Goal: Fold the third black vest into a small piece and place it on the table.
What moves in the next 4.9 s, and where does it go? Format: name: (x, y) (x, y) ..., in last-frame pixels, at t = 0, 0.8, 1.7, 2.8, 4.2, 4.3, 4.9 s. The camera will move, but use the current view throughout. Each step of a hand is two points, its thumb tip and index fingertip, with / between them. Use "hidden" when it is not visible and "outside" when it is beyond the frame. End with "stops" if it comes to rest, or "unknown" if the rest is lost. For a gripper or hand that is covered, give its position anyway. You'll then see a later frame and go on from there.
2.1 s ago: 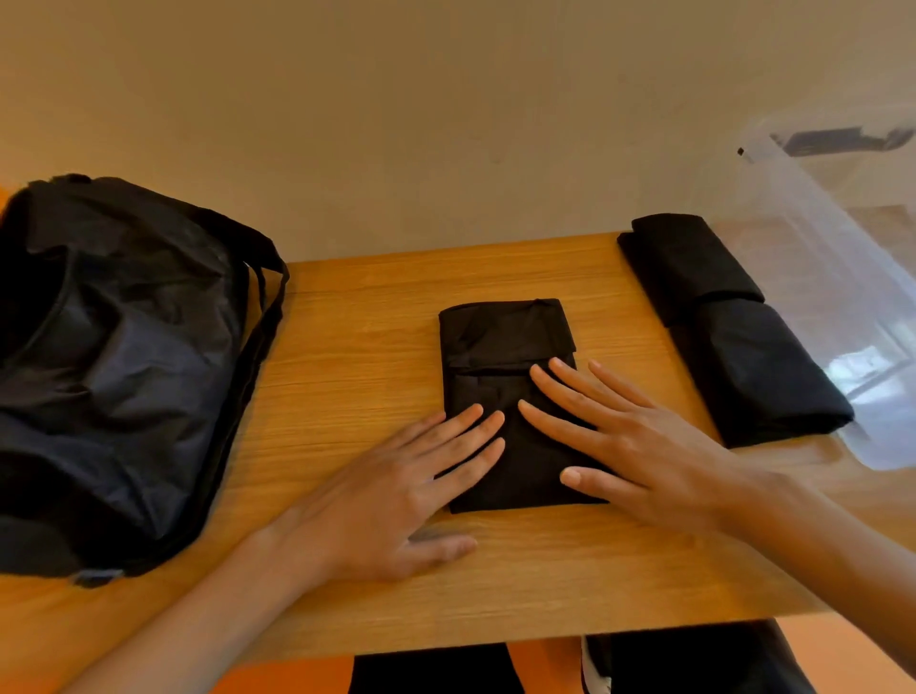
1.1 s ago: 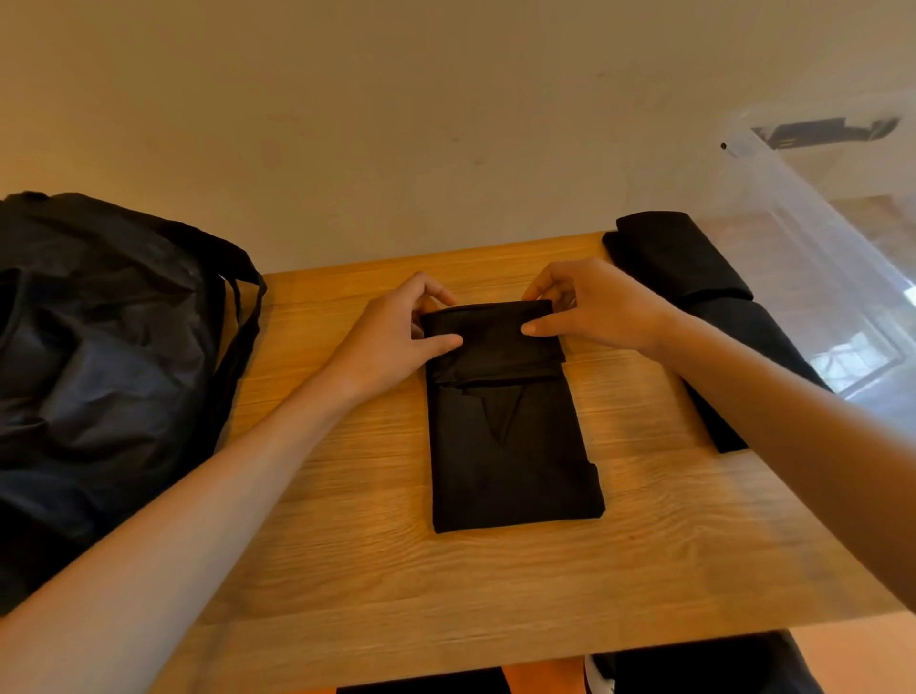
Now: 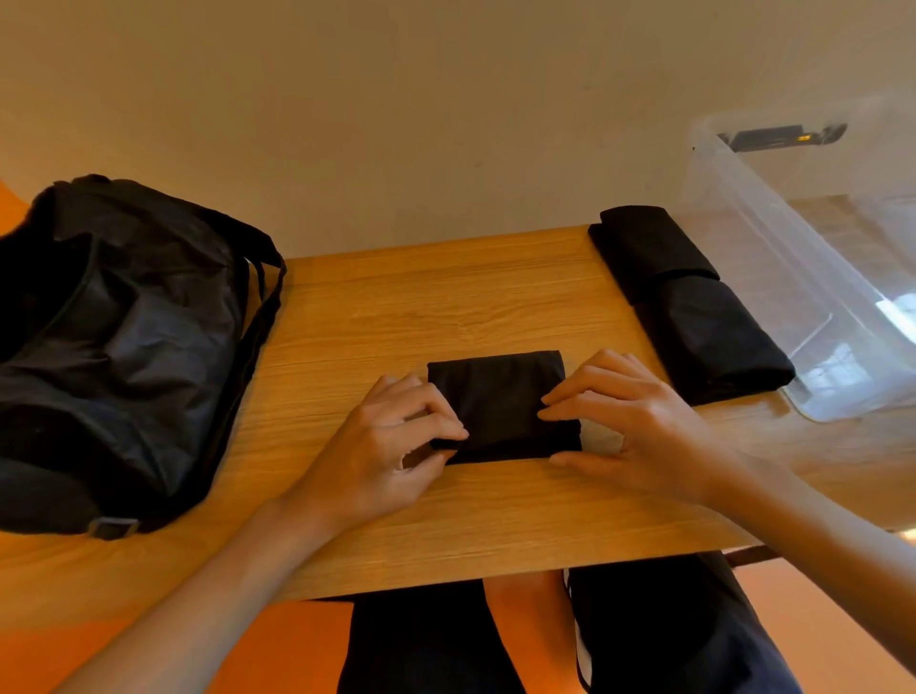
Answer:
black vest: (501, 406) (496, 409) (524, 367) (548, 389) (718, 316) (716, 318) (727, 314)
left hand: (453, 442)/(466, 433) (483, 439)/(463, 349) (455, 391)/(504, 335) (527, 368)/(517, 344) (717, 258)/(690, 243) (707, 256)/(685, 241) (666, 331)/(717, 300)
right hand: (551, 448)/(540, 412) (521, 421)/(527, 341) (551, 382)/(545, 353) (575, 384)/(608, 347) (772, 336)/(836, 326) (764, 343)/(822, 330) (719, 354)/(738, 323)

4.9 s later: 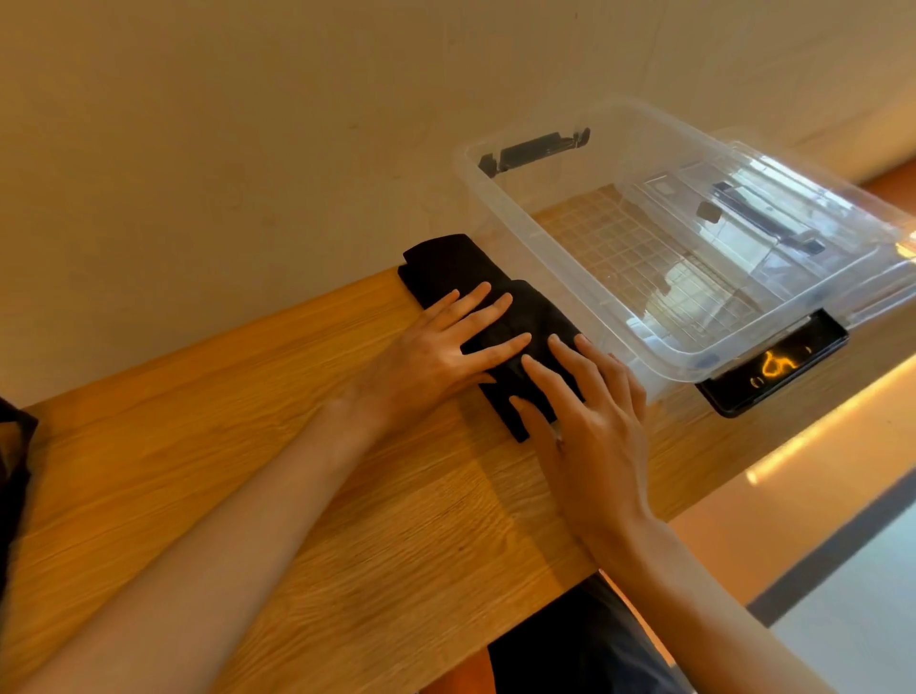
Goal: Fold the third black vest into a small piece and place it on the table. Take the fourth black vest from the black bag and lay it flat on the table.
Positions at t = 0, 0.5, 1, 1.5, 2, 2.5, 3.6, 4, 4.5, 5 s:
black vest: (535, 333) (513, 326) stops
left hand: (485, 369)/(520, 327) (457, 383)/(480, 328) (341, 407)/(347, 346) outside outside outside unknown
right hand: (527, 389)/(537, 351) (507, 424)/(521, 368) (336, 448)/(361, 357) outside outside outside outside outside unknown

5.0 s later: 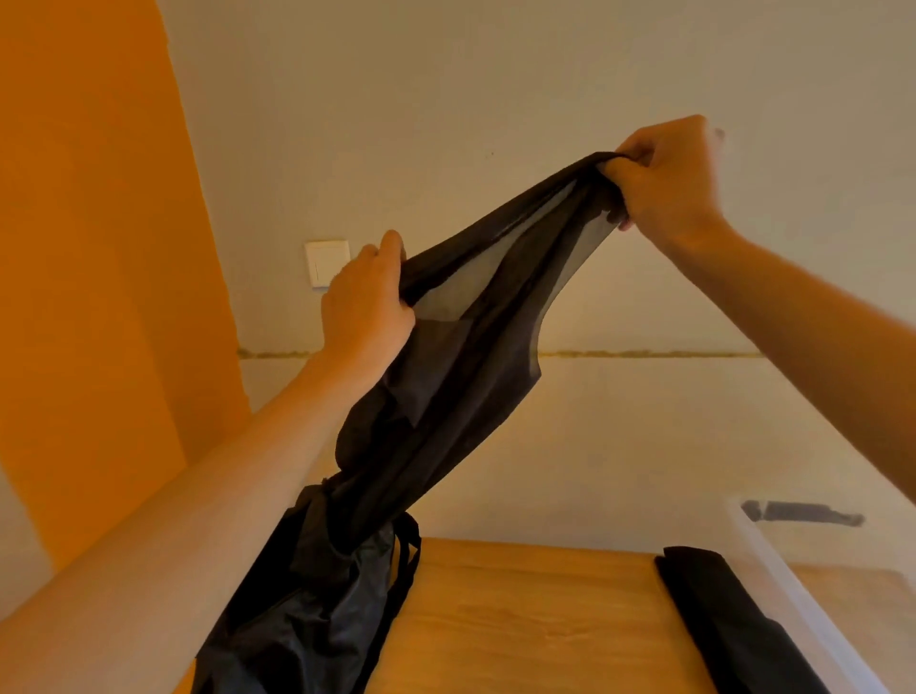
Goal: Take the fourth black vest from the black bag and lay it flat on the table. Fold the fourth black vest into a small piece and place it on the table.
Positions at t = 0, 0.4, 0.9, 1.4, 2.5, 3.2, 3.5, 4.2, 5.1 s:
black vest: (465, 358) (522, 383) (629, 460) (594, 482) (560, 412) (581, 376) (577, 397) (553, 601) outside
left hand: (400, 283)/(397, 258) (444, 222)/(425, 215) (480, 253)/(479, 239) (444, 282)/(443, 257) (404, 190)/(402, 175) (419, 119)/(416, 105) (383, 105)/(376, 80) (445, 354)/(445, 344) (534, 631)/(505, 580)
right hand: (609, 154)/(603, 169) (703, 167)/(712, 179) (740, 202)/(725, 218) (697, 274)/(681, 259) (700, 142)/(688, 128) (773, 45)/(752, 30) (833, 9)/outside (652, 329)/(646, 318) (555, 597)/(571, 561)

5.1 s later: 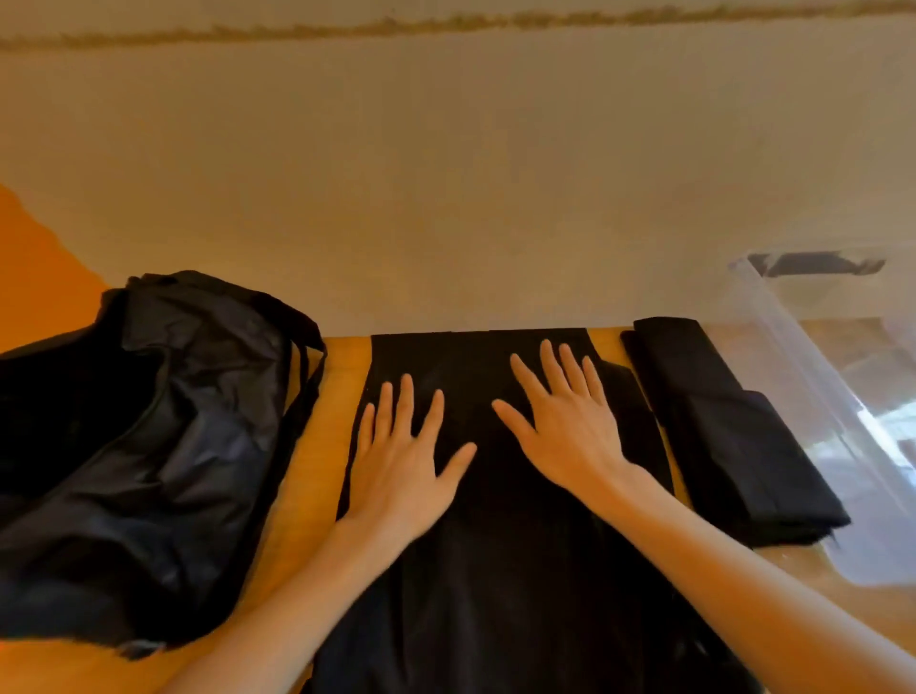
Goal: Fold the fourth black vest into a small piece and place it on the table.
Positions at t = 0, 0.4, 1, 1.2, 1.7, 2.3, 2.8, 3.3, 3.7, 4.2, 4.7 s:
black vest: (501, 522) (508, 533) (506, 557) (511, 559) (511, 596) (524, 612) (508, 576) (515, 635) outside outside outside
left hand: (473, 439)/(436, 382) (435, 496)/(385, 427) outside/(425, 668) outside outside outside (352, 684)/(307, 685) outside outside outside outside
right hand: (499, 397)/(520, 351) (584, 494)/(608, 432) outside/(629, 648) outside outside outside (672, 665)/(701, 667) outside outside outside outside

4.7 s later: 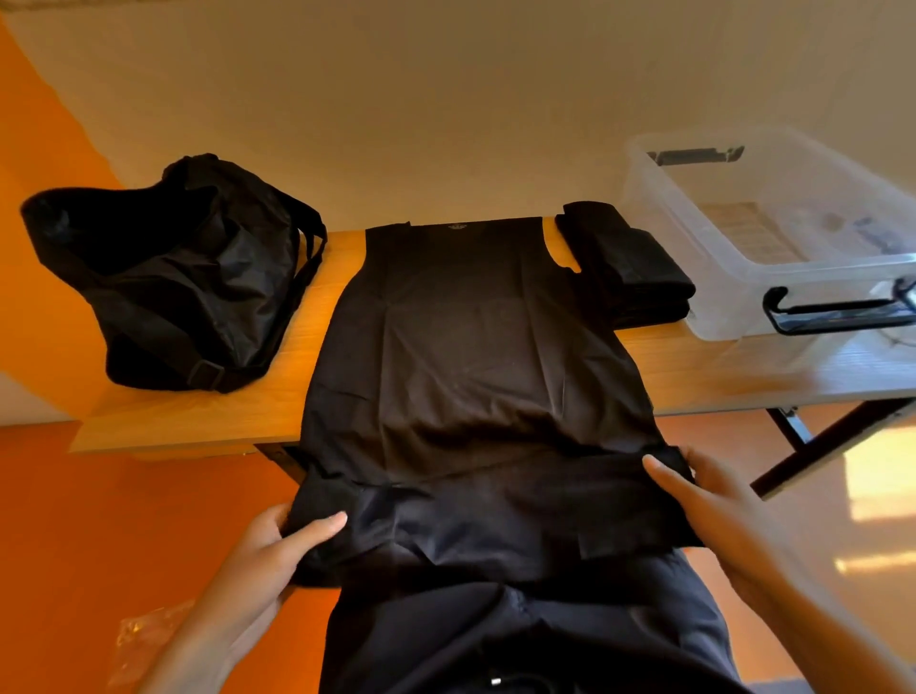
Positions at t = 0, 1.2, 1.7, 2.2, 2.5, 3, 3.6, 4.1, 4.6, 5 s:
black vest: (472, 393) (461, 423) (459, 408) (458, 394) (456, 371) (454, 341) (452, 318) (458, 315) (453, 311) (454, 308)
left hand: (360, 523)/(357, 503) (241, 636)/(255, 563) (248, 577)/(281, 526) (266, 517)/(276, 498) (234, 437)/(253, 433) (274, 313)/(270, 339) (310, 233)/(296, 245) (333, 223)/(317, 238) (414, 299)/(388, 271) (354, 322)/(318, 308)
right hand: (638, 461)/(639, 468) (710, 654)/(664, 576) (699, 541)/(662, 517) (714, 469)/(675, 444) (686, 402)/(673, 404) (651, 302)/(657, 338) (582, 238)/(599, 262) (569, 223)/(591, 236) (468, 292)/(487, 261) (478, 296)/(497, 261)

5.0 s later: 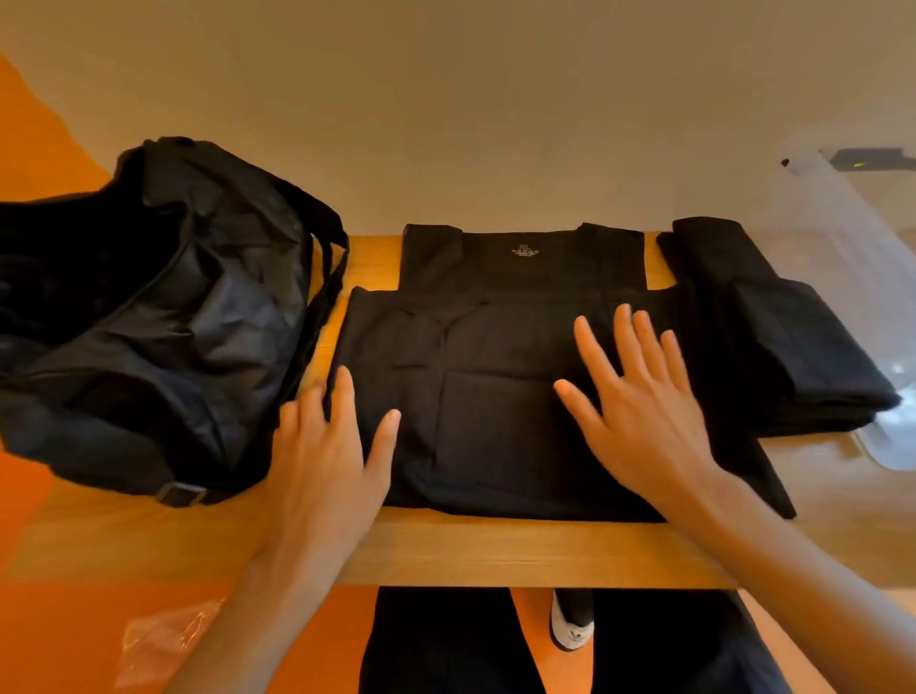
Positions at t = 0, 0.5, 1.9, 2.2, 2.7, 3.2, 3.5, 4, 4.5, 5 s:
black vest: (522, 379) (535, 387) (519, 403) (518, 404) (527, 408) (522, 405) stops
left hand: (388, 406)/(338, 371) (332, 482)/(307, 441) (454, 480)/(420, 396) (480, 455)/(442, 375) (599, 451)/(566, 360) (485, 409)/(424, 345) (456, 408)/(407, 339) (454, 269)/(427, 234) (425, 234)/(422, 245) (430, 232)/(422, 233)
right hand: (564, 376)/(589, 316) (454, 486)/(472, 405) (577, 548)/(602, 448) (638, 514)/(666, 428) (696, 530)/(727, 454) (603, 477)/(637, 399) (573, 386)/(602, 329) (591, 259)/(607, 217) (580, 243)/(586, 236) (578, 239)/(587, 231)

